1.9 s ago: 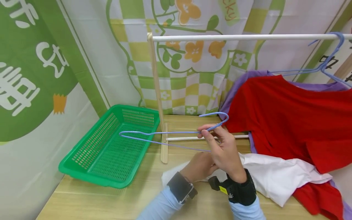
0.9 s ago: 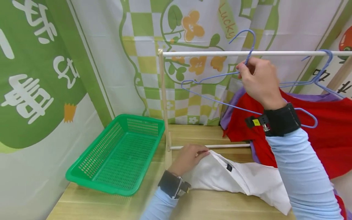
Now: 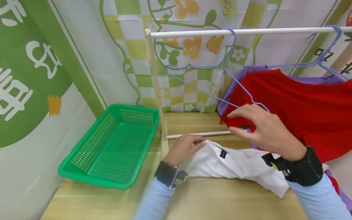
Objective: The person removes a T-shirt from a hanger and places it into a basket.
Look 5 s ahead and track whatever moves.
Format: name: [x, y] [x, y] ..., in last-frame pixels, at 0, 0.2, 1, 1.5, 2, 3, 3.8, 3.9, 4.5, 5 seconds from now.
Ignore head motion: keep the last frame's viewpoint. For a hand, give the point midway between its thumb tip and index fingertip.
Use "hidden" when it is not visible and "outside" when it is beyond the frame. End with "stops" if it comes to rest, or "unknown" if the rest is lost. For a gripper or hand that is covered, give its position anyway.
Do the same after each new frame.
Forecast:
white T-shirt: [239, 164] [234, 163] [226, 162] [165, 113] [131, 139] [119, 144] stops
red T-shirt: [300, 113] [300, 113] [300, 113] [300, 113] [300, 113] [300, 113] [325, 134] [323, 139] [286, 170] [267, 182]
blue wire hanger: [318, 67] [318, 67] [318, 67] hidden hidden [319, 66] [329, 61] [329, 73] [282, 155] [221, 171]
left hand: [201, 142] [209, 154] [206, 156] [146, 102] [123, 118] [159, 87] stops
right hand: [224, 122] [225, 154] [215, 159] [156, 103] unknown

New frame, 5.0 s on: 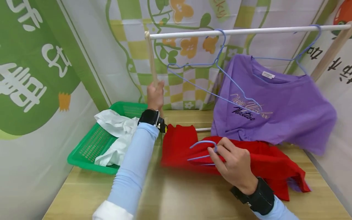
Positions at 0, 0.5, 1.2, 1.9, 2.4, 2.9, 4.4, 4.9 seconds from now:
red T-shirt: [250, 160] [246, 154] [227, 149] [228, 143] [239, 156] [247, 153] [219, 156] [228, 158]
blue wire hanger: [213, 156] [212, 130] [226, 125] [241, 119] [208, 125] [186, 127] [193, 77] [193, 77]
left hand: [159, 85] [176, 122] [183, 134] [182, 133] [211, 149] [214, 152] [199, 144] [198, 148]
right hand: [209, 151] [209, 125] [218, 118] [237, 112] [203, 118] [184, 113] [199, 135] [228, 156]

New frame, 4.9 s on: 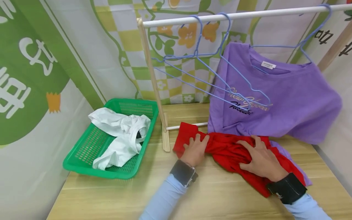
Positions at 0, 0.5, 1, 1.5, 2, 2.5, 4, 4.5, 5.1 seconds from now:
red T-shirt: [232, 153] [240, 143] [249, 123] [169, 84] [124, 127] [115, 129] stops
purple T-shirt: [269, 99] [269, 99] [269, 99] [269, 99] [269, 99] [269, 99] [281, 133] [275, 154] [246, 150]
blue wire hanger: [298, 54] [298, 54] [298, 54] [298, 54] [298, 54] [298, 54] [320, 86] [296, 135] [235, 124]
left hand: [200, 143] [212, 132] [219, 100] [144, 62] [116, 107] [151, 71] [156, 77] [156, 76] [189, 122]
right hand: [231, 151] [247, 138] [252, 102] [173, 65] [140, 120] [210, 88] [312, 85] [285, 133] [224, 122]

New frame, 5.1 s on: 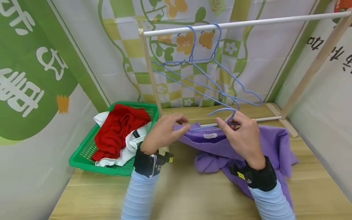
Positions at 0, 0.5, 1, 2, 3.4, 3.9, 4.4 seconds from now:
purple T-shirt: [239, 153] [227, 146] [223, 144] [247, 155] [222, 155] [215, 156] [222, 156]
blue wire hanger: [227, 126] [224, 122] [238, 122] [206, 132] [210, 65] [185, 71] [183, 75]
left hand: [185, 124] [182, 135] [175, 136] [215, 152] [203, 145] stops
right hand: [217, 124] [216, 119] [229, 119] [202, 122] [197, 52] [180, 64] [210, 132]

